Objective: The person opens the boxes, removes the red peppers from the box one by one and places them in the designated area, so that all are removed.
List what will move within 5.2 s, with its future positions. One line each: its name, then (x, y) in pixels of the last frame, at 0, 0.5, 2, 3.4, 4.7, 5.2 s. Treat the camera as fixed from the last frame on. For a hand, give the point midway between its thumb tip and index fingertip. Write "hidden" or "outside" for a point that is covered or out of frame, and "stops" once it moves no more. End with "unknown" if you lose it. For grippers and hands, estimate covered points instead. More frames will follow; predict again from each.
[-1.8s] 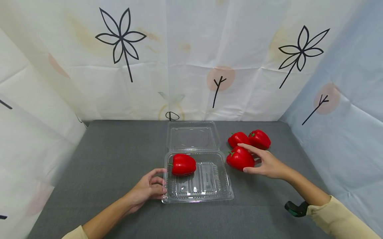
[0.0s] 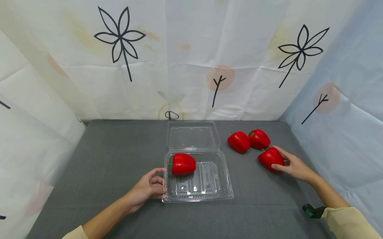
right hand: (274, 156) (274, 154) (212, 156) (187, 164) (182, 169) (182, 170)

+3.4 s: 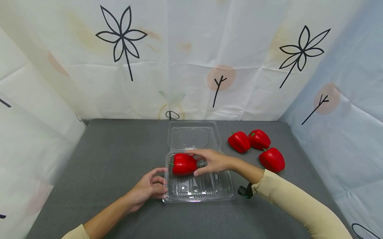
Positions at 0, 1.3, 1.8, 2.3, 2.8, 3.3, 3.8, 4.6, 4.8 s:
red bell pepper: (184, 165) (182, 169) (183, 169) (184, 170) (188, 172) (200, 172) (211, 169) (234, 154) (240, 153)
right hand: (188, 164) (183, 169) (183, 170) (185, 169) (190, 171) (201, 171) (214, 167) (238, 154) (245, 154)

